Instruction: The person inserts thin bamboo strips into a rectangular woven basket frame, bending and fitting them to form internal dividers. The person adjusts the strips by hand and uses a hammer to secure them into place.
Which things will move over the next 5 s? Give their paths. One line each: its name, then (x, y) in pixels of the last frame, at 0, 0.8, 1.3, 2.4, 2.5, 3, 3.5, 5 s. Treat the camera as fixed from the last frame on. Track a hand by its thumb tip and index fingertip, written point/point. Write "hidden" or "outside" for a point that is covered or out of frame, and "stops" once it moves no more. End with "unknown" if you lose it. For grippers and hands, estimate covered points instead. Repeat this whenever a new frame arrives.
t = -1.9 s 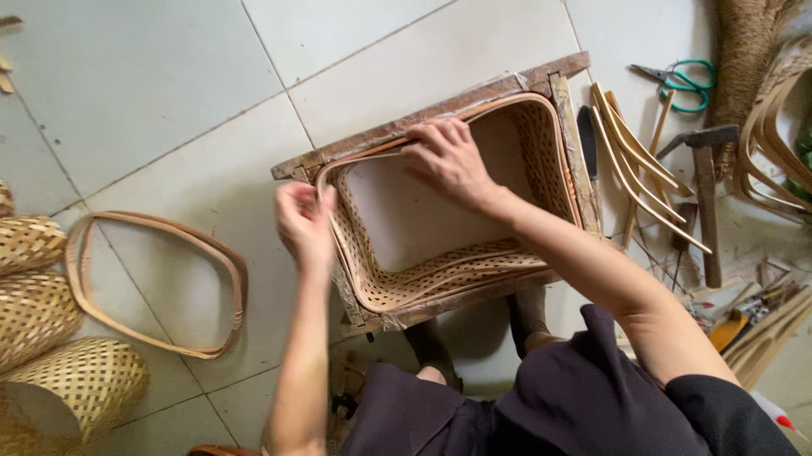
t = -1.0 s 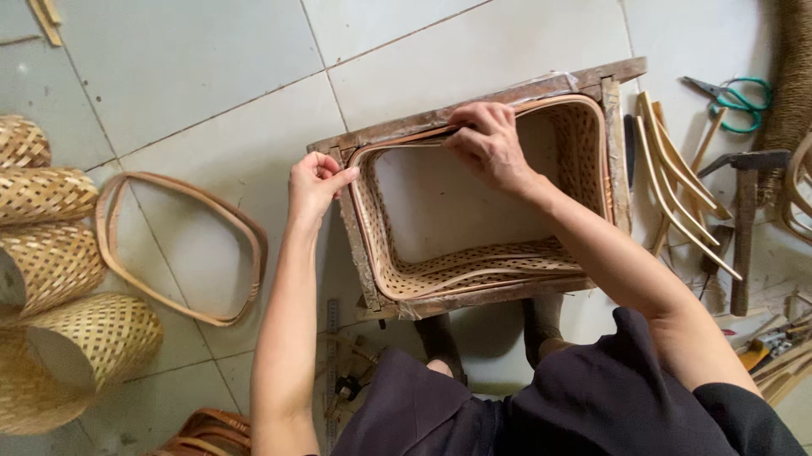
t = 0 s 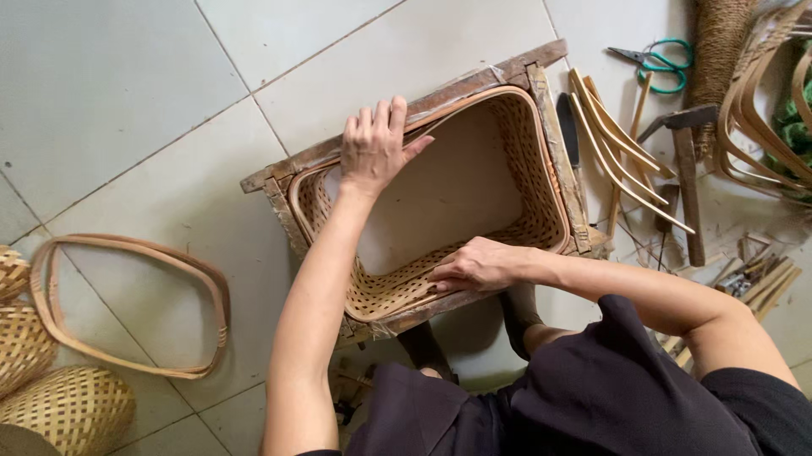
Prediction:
rectangular woven basket in wooden frame: (431, 203) (427, 203) (425, 200) (366, 153) (362, 156) (351, 157) (400, 214) (402, 210)
hammer: (686, 171) (686, 171) (686, 171) (686, 171) (686, 171) (686, 171) (692, 143) (694, 184)
left hand: (436, 137)/(397, 100) (468, 305)/(456, 268) (472, 295)/(457, 273) (408, 275)/(412, 229) (418, 288)/(431, 236) (446, 273)/(454, 245) (512, 300)/(489, 249) (510, 273)/(504, 252)
right hand: (443, 290)/(434, 277) (306, 262)/(326, 252) (309, 258)/(327, 251) (525, 260)/(522, 232) (514, 269)/(514, 238) (654, 222)/(667, 206) (669, 204)/(678, 199) (477, 230)/(495, 217)

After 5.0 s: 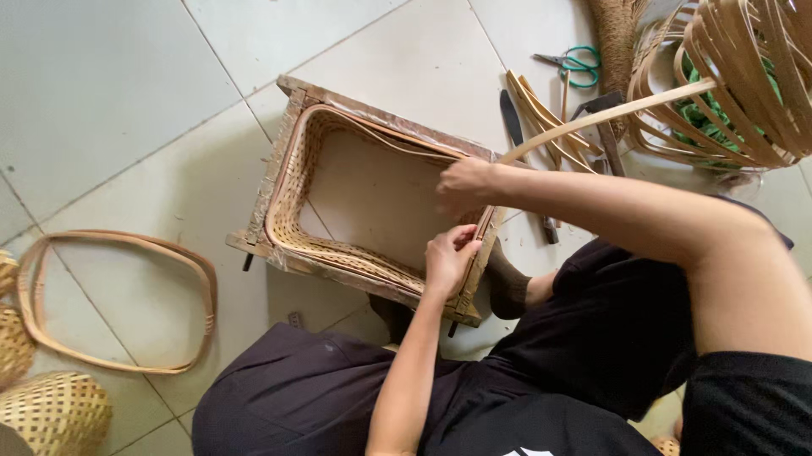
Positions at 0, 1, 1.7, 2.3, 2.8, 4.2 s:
rectangular woven basket in wooden frame: (374, 203) (381, 210) (381, 210) (381, 210) (397, 212) (394, 191)
long bamboo strip: (596, 118) (328, 99) (304, 137) (301, 142) (417, 155) (417, 155)
left hand: (478, 243)/(471, 228) (462, 207)/(456, 192) (441, 200)/(441, 193) (426, 191)/(424, 195) (285, 195)/(301, 197) (479, 262)/(472, 240)
right hand: (443, 209)/(457, 196) (312, 120)/(334, 120) (329, 148)/(330, 139) (323, 152)/(329, 150) (319, 175)/(317, 164) (531, 107)/(537, 103)

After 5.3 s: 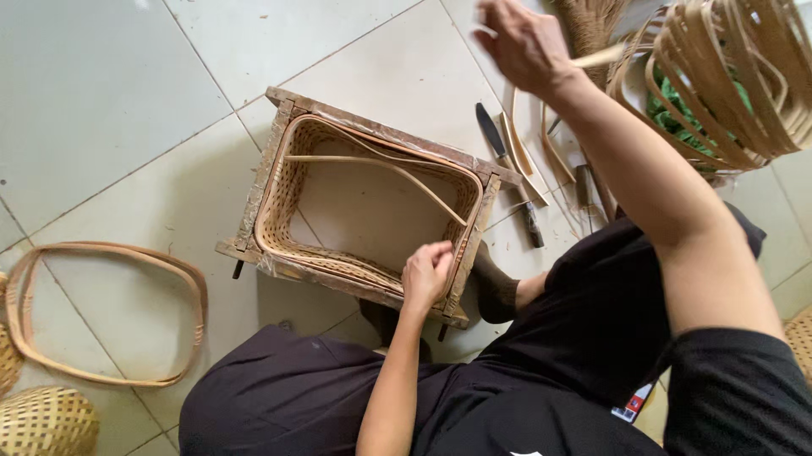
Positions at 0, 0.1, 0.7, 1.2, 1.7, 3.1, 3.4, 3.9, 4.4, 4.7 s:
rectangular woven basket in wooden frame: (368, 209) (366, 211) (366, 211) (366, 211) (366, 211) (366, 211) (394, 217) (371, 151) (367, 143) (381, 177)
long bamboo strip: (596, 58) (589, 57) (302, 164) (272, 167) (268, 192) (411, 146) stops
left hand: (450, 254)/(446, 242) (449, 240)/(443, 224) (441, 249)/(439, 244) (432, 245)/(428, 239) (418, 246)/(414, 243) (394, 235)/(390, 234) (298, 295)/(284, 258) (356, 269)/(340, 218) (395, 236)/(377, 203) (411, 271)/(393, 237)
right hand: (480, 28)/(491, 21) (448, 53)/(457, 44) (300, 180)/(327, 175) (288, 176)/(303, 170) (294, 192)/(303, 190) (441, 273)/(436, 253) (458, 337)/(434, 301) (486, 218)/(459, 201) (496, 196)/(500, 183) (514, 190)/(514, 193)

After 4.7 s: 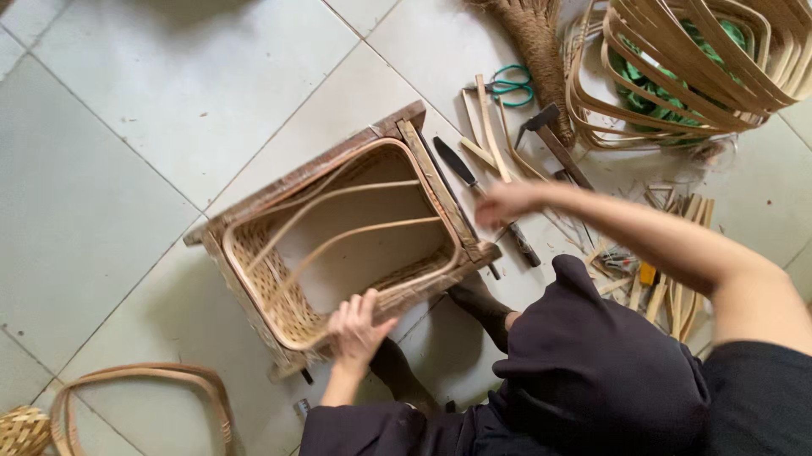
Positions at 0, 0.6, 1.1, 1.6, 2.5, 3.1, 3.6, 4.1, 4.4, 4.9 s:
rectangular woven basket in wooden frame: (343, 241) (353, 241) (354, 250) (352, 246) (353, 248) (356, 250) stops
short bamboo strip: (490, 130) (489, 119) (435, 229) (415, 231) (424, 239) (417, 225) (400, 205) stops
short bamboo strip: hidden hidden hidden hidden hidden hidden (467, 123) (401, 245) (392, 258) (407, 254)
left hand: (396, 318)/(371, 290) (420, 311)/(396, 287) (423, 316)/(401, 292) (420, 316)/(402, 290) (339, 187)/(338, 174) (340, 195)/(336, 181) (409, 328)/(386, 305) (412, 326)/(394, 309) (411, 327)/(392, 311) (332, 209)/(321, 195)
right hand: (479, 218)/(482, 217) (528, 126)/(532, 131) (404, 141)/(395, 145) (376, 151)/(376, 160) (380, 174)/(385, 177) (386, 171)/(389, 169) (467, 130)/(471, 127) (364, 144)/(355, 159) (355, 176)/(355, 186) (362, 199)/(372, 200)

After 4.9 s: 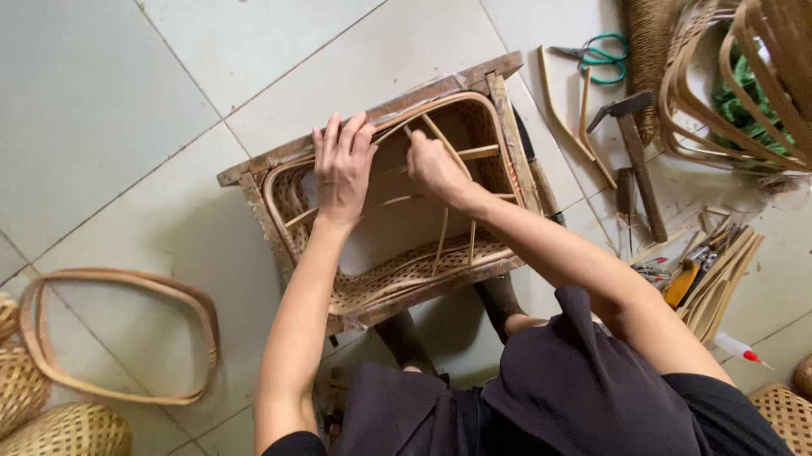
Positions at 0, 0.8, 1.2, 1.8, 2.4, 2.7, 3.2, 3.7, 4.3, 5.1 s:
rectangular woven basket in wooden frame: (393, 205) (392, 199) (392, 204) (394, 203) (394, 201) (399, 203) (396, 202) (399, 198) (401, 202) (415, 196)
short bamboo strip: (445, 218) (432, 214) (425, 196) stops
short bamboo strip: (552, 111) (552, 111) (552, 111) (552, 111) (543, 37) (500, 156) (407, 235) (413, 236) (415, 236) (404, 203)
left hand: (374, 149)/(366, 129) (367, 129)/(364, 125) (330, 153)/(325, 146) (329, 148)/(326, 146) (415, 290)/(393, 266) (420, 308)/(404, 281) (423, 303)/(403, 283) (418, 288)/(395, 272) (338, 155)/(333, 152) (318, 165)/(316, 161)
right hand: (407, 144)/(417, 148) (390, 149)/(396, 144) (366, 132)/(348, 99) (371, 121)/(356, 101) (544, 52)/(548, 38) (494, 21)/(483, 40) (365, 144)/(366, 145) (371, 149)/(368, 157) (367, 172)/(370, 167) (573, 43)/(576, 37)

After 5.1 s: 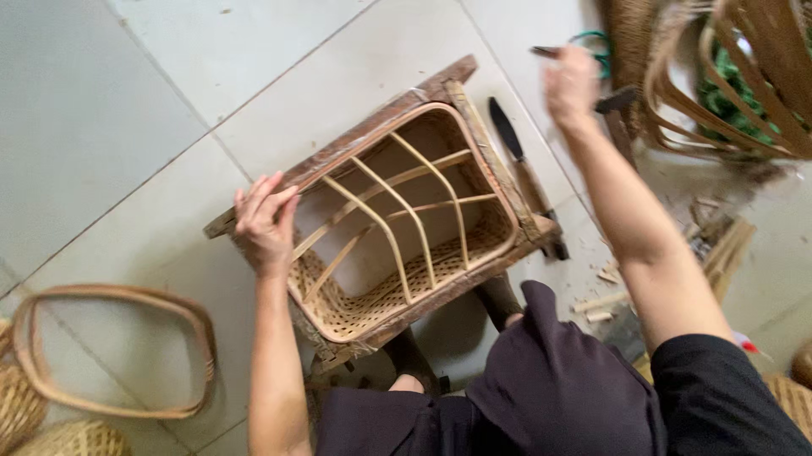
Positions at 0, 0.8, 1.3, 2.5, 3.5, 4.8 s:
hammer: (619, 129) (619, 129) (619, 129) (619, 129) (593, 103) (417, 164)
short bamboo strip: hidden (386, 274) (368, 281) (364, 243) stops
left hand: (296, 196)/(294, 191) (297, 194)/(292, 194) (295, 194)/(291, 194) (293, 200)/(308, 183) (289, 203)/(289, 197) (285, 202)/(288, 195)
right hand: (551, 60)/(553, 54) (333, 156)/(322, 159) (311, 199)/(312, 193) (532, 130)/(532, 121) (590, 124)/(601, 108) (431, 163)/(402, 131)

